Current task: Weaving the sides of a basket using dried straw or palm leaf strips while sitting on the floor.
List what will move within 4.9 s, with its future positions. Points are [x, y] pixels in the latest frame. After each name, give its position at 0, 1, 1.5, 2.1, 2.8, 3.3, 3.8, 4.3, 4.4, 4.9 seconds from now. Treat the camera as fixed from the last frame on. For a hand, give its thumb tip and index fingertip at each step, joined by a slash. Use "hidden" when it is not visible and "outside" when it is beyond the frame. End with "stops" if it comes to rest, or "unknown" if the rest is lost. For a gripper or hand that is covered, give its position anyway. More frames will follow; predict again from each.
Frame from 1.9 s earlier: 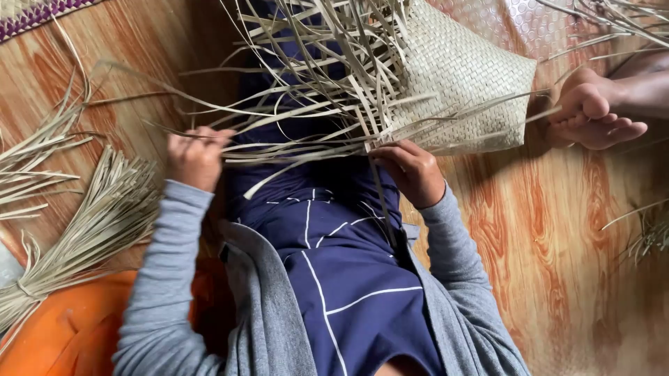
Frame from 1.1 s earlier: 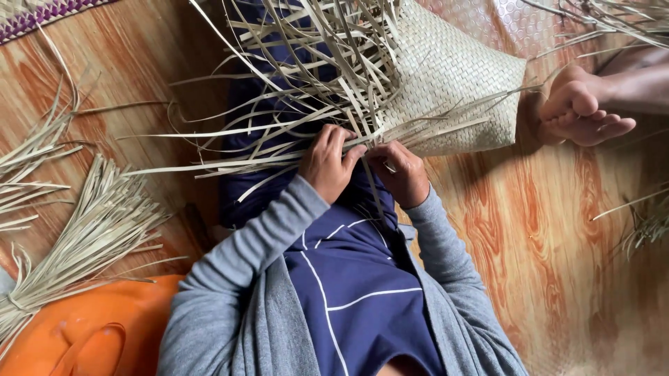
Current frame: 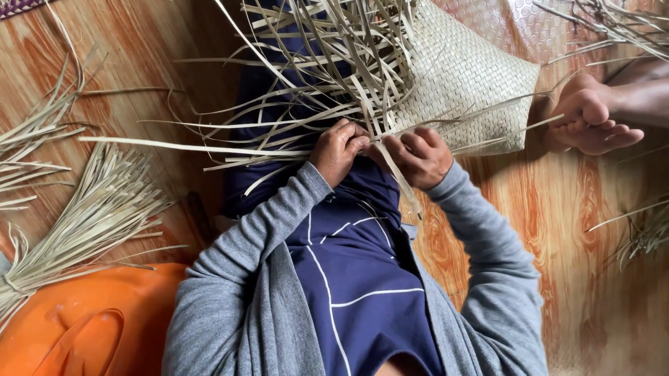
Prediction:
left hand: [367, 139]/[365, 140] [369, 137]/[371, 136] [368, 140]/[362, 141] [369, 138]/[374, 135] [371, 145]/[376, 137] [378, 136]/[373, 141] [379, 140]/[376, 138] [386, 135]/[375, 145] [385, 133]/[373, 145] [387, 144]/[381, 144]
right hand: [384, 150]/[381, 142] [385, 137]/[389, 139] [436, 111]/[437, 115] [388, 142]/[383, 136] [381, 133]/[385, 127] [396, 148]/[382, 145] [389, 125]/[394, 111] [397, 152]/[387, 147] [401, 153]/[389, 146] [403, 126]/[404, 127]

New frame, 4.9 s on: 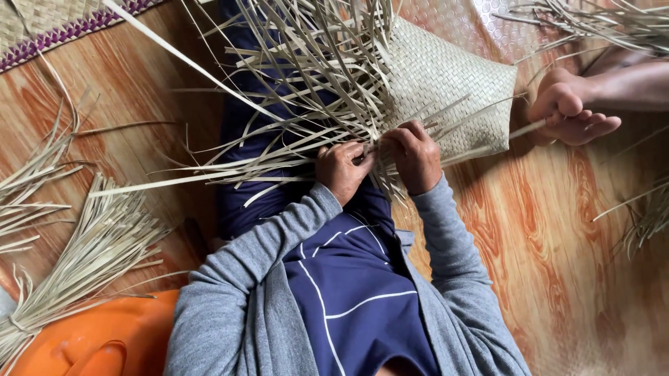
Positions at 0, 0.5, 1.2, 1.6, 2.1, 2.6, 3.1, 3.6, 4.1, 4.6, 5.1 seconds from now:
left hand: [374, 154]/[368, 155] [382, 158]/[369, 161] [383, 155]/[373, 157] [386, 162]/[372, 165] [380, 158]/[367, 154] [375, 156]/[371, 139] [374, 159]/[361, 144] [141, 99]/[164, 89] unknown
right hand: [385, 135]/[386, 136] [377, 138]/[377, 134] [399, 173]/[392, 176] [373, 160]/[377, 146] [403, 122]/[418, 85] [377, 157]/[385, 146] [394, 173]/[392, 120] [371, 165]/[377, 152] [373, 170]/[380, 157] [370, 168]/[397, 162] [373, 162]/[381, 149]

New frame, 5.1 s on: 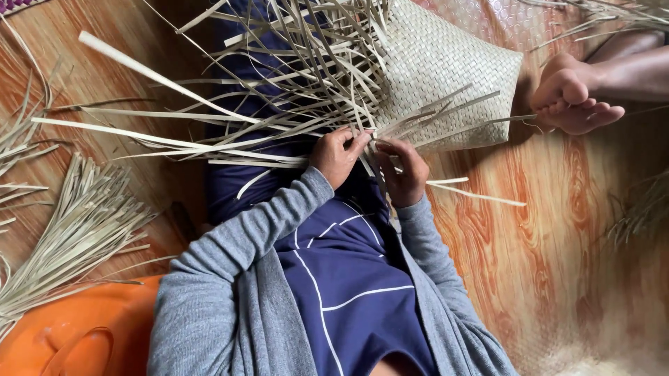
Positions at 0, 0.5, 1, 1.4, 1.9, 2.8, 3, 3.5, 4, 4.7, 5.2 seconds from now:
left hand: [371, 136]/[362, 153] [371, 145]/[365, 149] [373, 147]/[371, 146] [371, 138]/[364, 150] [371, 147]/[362, 153] [215, 145]/[225, 137] [344, 157]/[335, 142] [356, 148]/[351, 154] [357, 148]/[354, 149] [358, 149]/[359, 148] [359, 145]/[361, 144]
right hand: [375, 152]/[385, 139] [375, 126]/[369, 127] [377, 140]/[370, 135] [358, 165]/[362, 169] [331, 184]/[333, 183] [362, 155]/[359, 150] [363, 159]/[359, 156] [363, 161]/[357, 154] [365, 157]/[361, 156] [372, 130]/[357, 139] [370, 137]/[380, 146]

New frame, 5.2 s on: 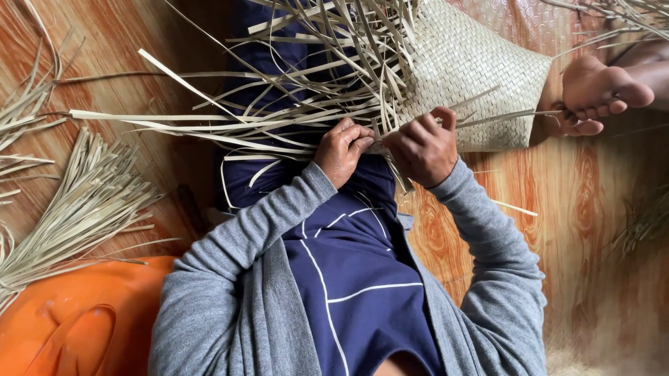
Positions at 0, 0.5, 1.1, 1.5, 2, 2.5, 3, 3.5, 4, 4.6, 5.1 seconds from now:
partly woven straw basket: [452, 75] [451, 75] [450, 74] [451, 76] [454, 76] [454, 75] [461, 71] [459, 73] [462, 76] [470, 81] [465, 83]
left hand: [372, 140]/[374, 138] [374, 142]/[372, 140] [373, 140]/[371, 139] [371, 141]/[378, 138] [375, 142]/[377, 137] [379, 137]/[379, 137] [388, 142]/[385, 140] [389, 135]/[387, 134] [389, 136]/[379, 146] [406, 149]/[397, 152] [402, 150]/[395, 148]
right hand: [386, 133]/[395, 142] [388, 134]/[398, 137] [396, 144]/[392, 127] [383, 145]/[380, 139] [388, 133]/[384, 124] [388, 145]/[388, 142] [393, 121]/[394, 116] [405, 137]/[403, 133] [401, 150]/[394, 145] [408, 138]/[402, 129] [417, 143]/[423, 142]

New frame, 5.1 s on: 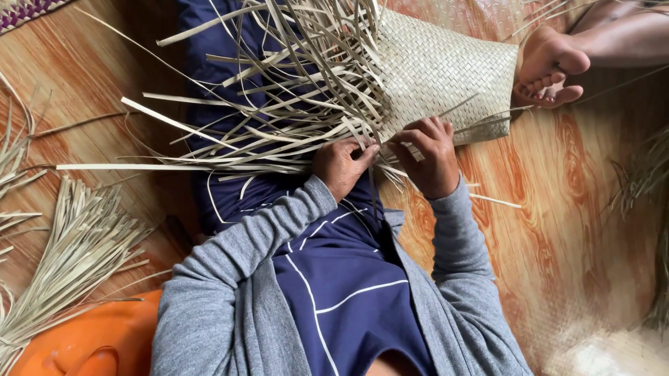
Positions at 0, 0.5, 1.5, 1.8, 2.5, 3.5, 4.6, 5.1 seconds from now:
partly woven straw basket: [422, 75] [422, 79] [417, 74] [412, 85] [417, 82] [412, 83] [403, 90] [403, 87]
left hand: [375, 149]/[370, 149] [371, 151]/[371, 152] [368, 117]/[364, 122] [355, 141]/[354, 141] [353, 134]/[343, 155] [350, 140]/[349, 130] [286, 171]/[317, 196] [338, 145]/[331, 145]
right hand: [386, 141]/[390, 139] [384, 137]/[378, 131] [391, 116]/[386, 108] [369, 134]/[358, 126] [364, 152]/[364, 153] [356, 175]/[355, 175] [341, 157]/[340, 155] [343, 155]/[340, 155]

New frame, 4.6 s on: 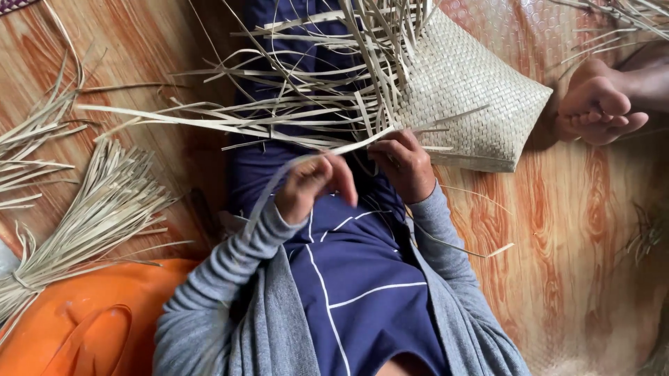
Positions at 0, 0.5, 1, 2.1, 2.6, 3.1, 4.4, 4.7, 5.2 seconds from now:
left hand: [321, 154]/[345, 184] [368, 140]/[361, 139] [362, 139]/[363, 137] [365, 138]/[367, 137] [368, 138]/[365, 136] [368, 138]/[367, 137] [372, 143]/[372, 141] [370, 140]/[366, 143] [308, 161]/[307, 159]
right hand: [371, 152]/[371, 149] [372, 150]/[370, 149] [373, 134]/[375, 136] [378, 135]/[389, 134] [388, 129]/[398, 128] [384, 142]/[381, 133] [386, 131]/[386, 131] [410, 136]/[408, 132] [401, 139]/[401, 132]

